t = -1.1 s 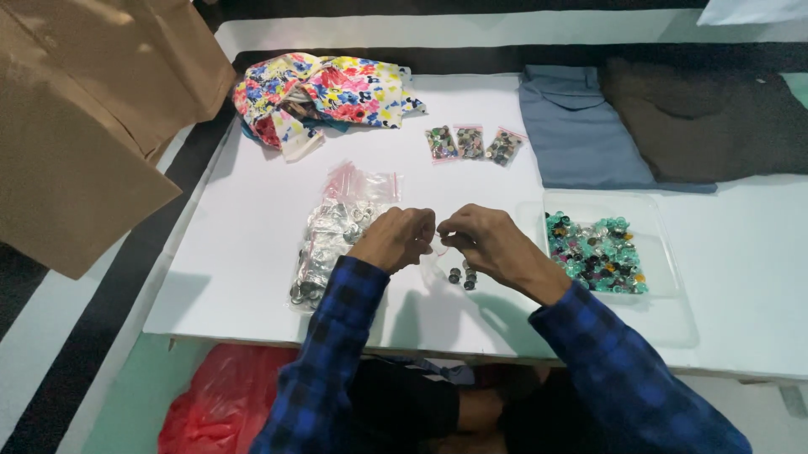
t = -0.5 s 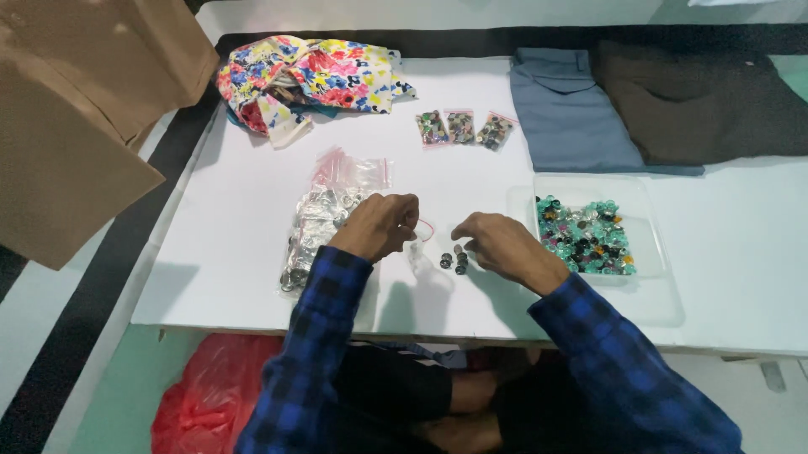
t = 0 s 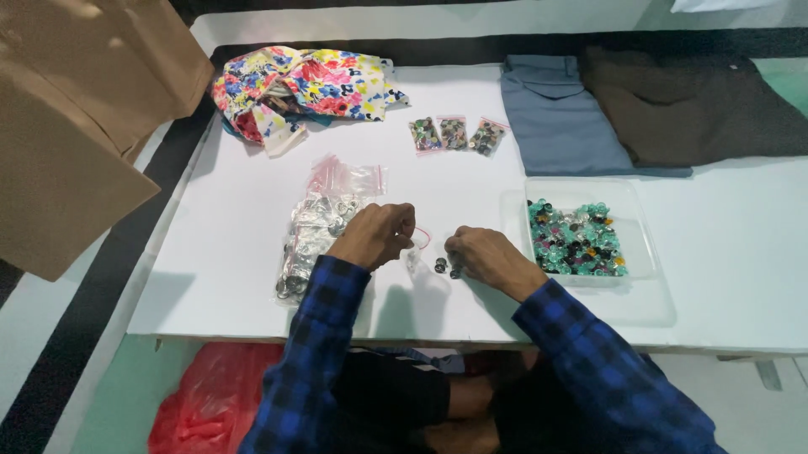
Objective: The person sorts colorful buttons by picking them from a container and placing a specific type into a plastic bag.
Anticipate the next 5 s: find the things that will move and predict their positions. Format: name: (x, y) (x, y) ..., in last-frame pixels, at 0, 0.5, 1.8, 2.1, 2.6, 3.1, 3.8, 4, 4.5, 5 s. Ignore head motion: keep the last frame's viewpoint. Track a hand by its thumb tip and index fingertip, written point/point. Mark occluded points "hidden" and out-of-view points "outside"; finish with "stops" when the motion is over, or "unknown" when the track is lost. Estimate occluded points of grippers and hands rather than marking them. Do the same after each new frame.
small clear zip bag: (415, 253) (418, 248) (418, 248) (417, 249) (421, 254) (414, 249) (414, 252) (415, 255) (415, 248) (430, 246)
pair of dark round buttons: (454, 272) (454, 272) (455, 269) (455, 267) (434, 227) hidden hidden hidden hidden hidden
pair of dark round buttons: (441, 265) (441, 265) (441, 265) (441, 265) (441, 265) (441, 265) (439, 232) (423, 229) hidden hidden
left hand: (401, 241)/(406, 237) (406, 239)/(409, 235) (406, 240)/(408, 234) (405, 239)/(409, 235) (409, 243)/(413, 235) (398, 238)/(404, 231) (400, 241)/(403, 235) (400, 243)/(405, 236) (405, 238)/(407, 229) (419, 240)/(412, 214)
right hand: (461, 261)/(452, 255) (454, 231)/(449, 219) (459, 272)/(454, 262) (458, 272)/(453, 259) (432, 232)/(428, 220) (443, 238)/(440, 226) (437, 239)/(433, 225) (426, 236)/(419, 223) (417, 257)/(420, 202) (446, 243)/(431, 209)

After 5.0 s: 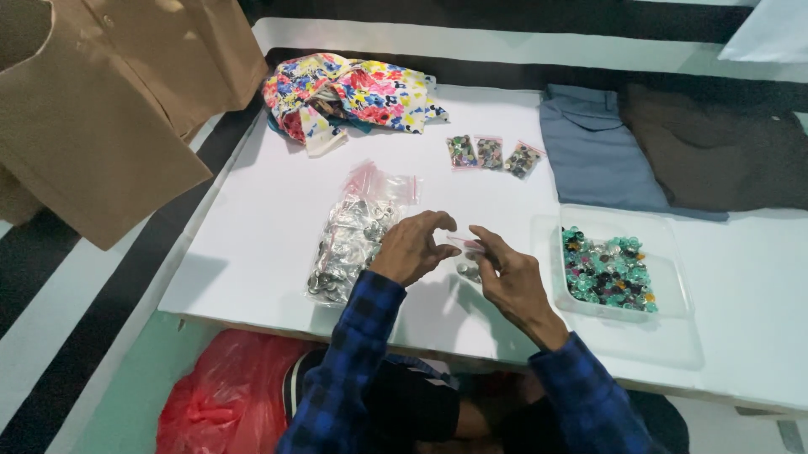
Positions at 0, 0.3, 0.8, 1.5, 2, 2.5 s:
small clear zip bag: (466, 260) (463, 270) (469, 271) (477, 259) (391, 259) (346, 277)
left hand: (455, 253)/(451, 227) (461, 260)/(452, 254) (461, 257)/(456, 251) (470, 252)/(463, 260) (376, 256)/(367, 262) (343, 285)/(318, 272)
right hand: (482, 260)/(471, 224) (475, 262)/(467, 252) (482, 257)/(473, 253) (487, 244)/(491, 230) (406, 262)/(409, 246) (365, 279)/(377, 253)

